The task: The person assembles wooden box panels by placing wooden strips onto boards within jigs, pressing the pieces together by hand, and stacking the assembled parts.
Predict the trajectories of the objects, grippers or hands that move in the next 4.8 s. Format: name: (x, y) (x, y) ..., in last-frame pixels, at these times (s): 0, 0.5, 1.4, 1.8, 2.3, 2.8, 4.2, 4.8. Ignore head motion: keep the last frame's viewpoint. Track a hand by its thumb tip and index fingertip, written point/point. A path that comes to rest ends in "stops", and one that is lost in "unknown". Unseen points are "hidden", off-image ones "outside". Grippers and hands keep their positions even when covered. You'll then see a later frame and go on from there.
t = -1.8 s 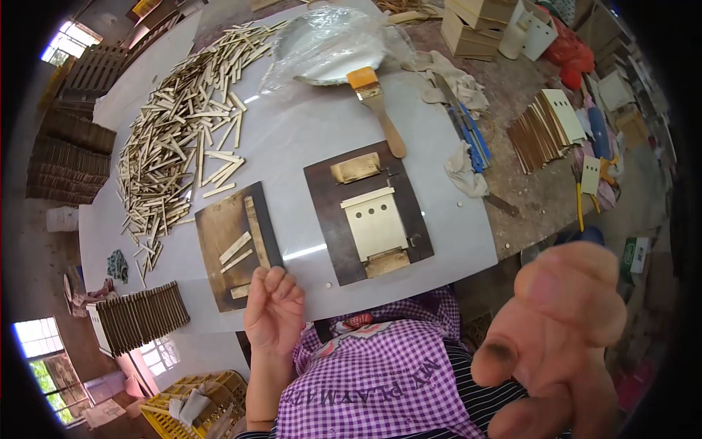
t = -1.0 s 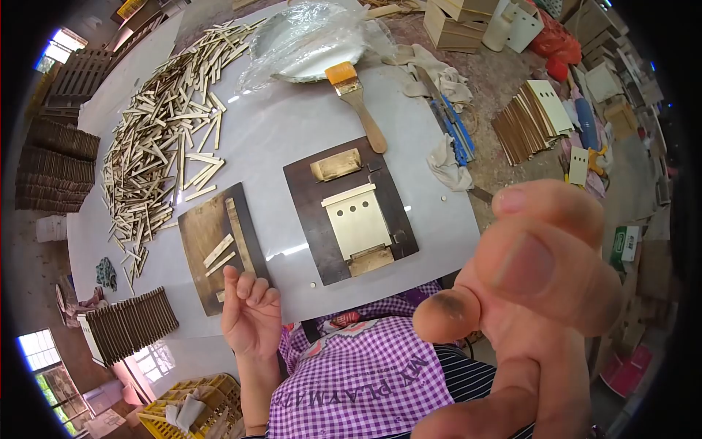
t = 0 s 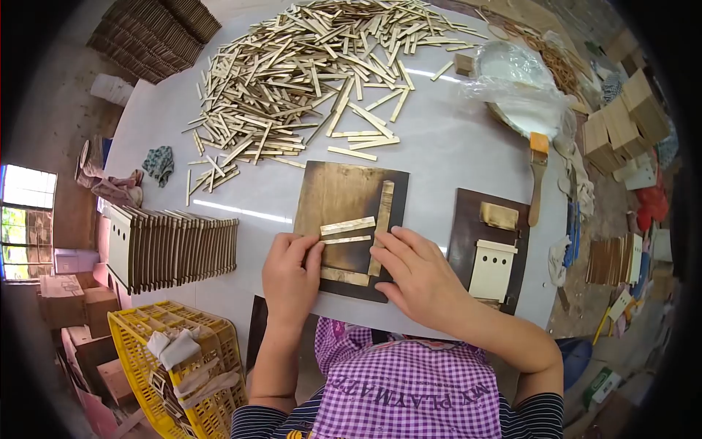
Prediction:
thin wooden strip: (347, 239) (356, 248) (456, 277) (455, 278) (470, 279) (464, 278) (457, 271) (472, 283)
tiny pale wood scrap: (452, 314) (429, 305) hidden hidden hidden (581, 317) hidden hidden
left hand: (315, 247)/(310, 237) (329, 270)/(326, 264) (422, 287)/(426, 278) (423, 287)/(425, 276) (437, 287)/(440, 275) (431, 285)/(435, 274) (425, 280)/(427, 266) (434, 283)/(443, 278)
right hand: (384, 288)/(376, 254) (438, 309)/(433, 287) (545, 292)/(550, 291) (563, 323)/(570, 315) (554, 337)/(560, 333) (585, 319)/(587, 316) (579, 401)/(578, 400) (484, 366)/(484, 366)

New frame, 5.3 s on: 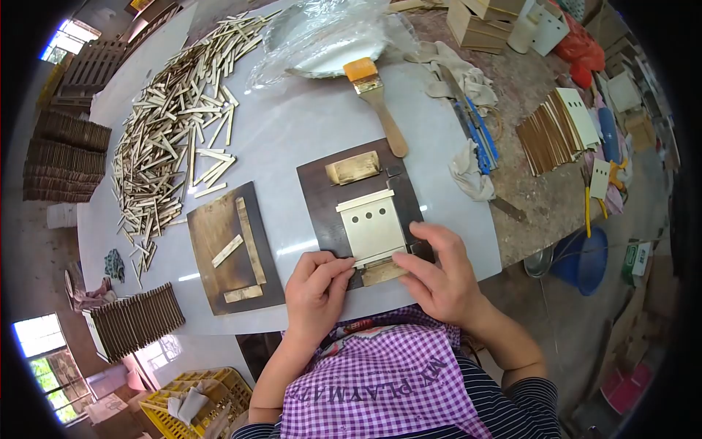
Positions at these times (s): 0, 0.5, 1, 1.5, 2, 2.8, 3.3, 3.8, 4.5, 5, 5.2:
three-hole wooden panel with top strip: (372, 226) (372, 226) (372, 226) (372, 226) (372, 226) (344, 228) (298, 229) (270, 241) (225, 282) (164, 314) (110, 341)
thin wooden strip: (380, 257) (378, 257) (370, 260) (374, 260) (380, 258) (350, 258) (298, 256) (273, 277) (240, 306) (177, 339) (129, 369)
three-hole wooden panel: (578, 116) (578, 116) (578, 116) (578, 116) (578, 116) (578, 116) (578, 116) (573, 113) (582, 104) (397, 193) (370, 211)
left hand: (346, 270)/(347, 261) (349, 271)/(351, 260) (334, 284)/(338, 258) (345, 296)/(344, 267) (371, 289)/(367, 254) (319, 255)/(307, 238) (276, 256)/(280, 250) (251, 272)/(257, 267) (218, 311)/(206, 319) (161, 339)/(149, 352) (107, 364)/(100, 368)
right hand: (405, 280)/(400, 258) (386, 288)/(379, 258) (383, 286)/(379, 256) (386, 284)/(386, 254) (393, 278)/(399, 245) (372, 286)/(375, 235) (502, 179)/(518, 132) (579, 126)/(586, 111) (587, 121)/(594, 104) (418, 224)/(418, 186) (391, 239)/(384, 204)

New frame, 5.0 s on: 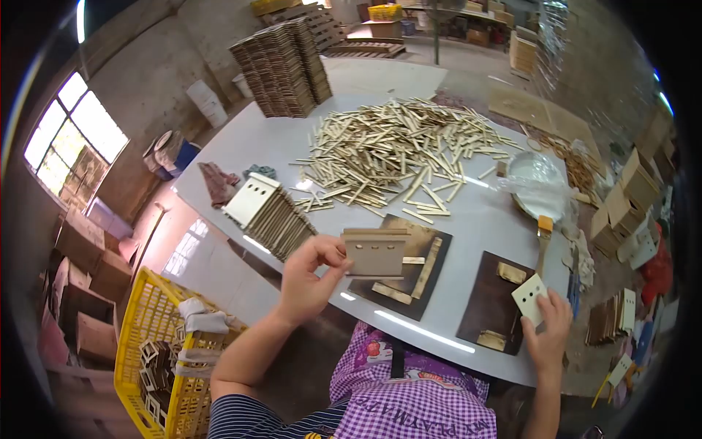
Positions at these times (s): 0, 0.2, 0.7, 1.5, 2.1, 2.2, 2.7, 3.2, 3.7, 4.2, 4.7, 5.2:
three-hole wooden panel with top strip: (374, 254) (295, 220) (242, 193) (256, 188) (246, 195) stops
thin wooden strip: (374, 277) (287, 252) (227, 212) hidden hidden hidden hidden hidden hidden hidden hidden hidden
three-hole wooden panel: (531, 299) (512, 300) (503, 302) (501, 301) (504, 303) (508, 302) (509, 308) (499, 302) stops
flat wooden strip: (412, 259) (412, 259) (412, 259) (412, 259) (407, 258) (406, 259) (406, 261) (407, 265) (432, 297) (389, 272) (391, 268) (451, 315)
thin wooden strip: (412, 262) (412, 262) (412, 262) (412, 262) (407, 261) (406, 262) (406, 263) (407, 266) (437, 297) (425, 278) stops
left hand: (346, 264)/(333, 262) (262, 226)/(250, 220) (221, 182)/(218, 178) (270, 205)/(244, 163) (387, 262)/(391, 249) (387, 261)/(391, 252) (385, 263)/(386, 258) (389, 259)/(394, 252) (413, 292)/(420, 284) (387, 274)/(386, 264) (381, 278)/(380, 268) (440, 317)/(442, 306)
right hand: (529, 322)/(545, 300) (510, 323)/(524, 300) (499, 325)/(512, 303) (497, 325)/(511, 302) (499, 325)/(519, 299) (500, 325)/(524, 295) (495, 330)/(516, 305) (488, 327)/(504, 303) (456, 302)/(460, 286) (444, 292)/(447, 282) (431, 294)/(436, 286) (498, 315)/(505, 302)

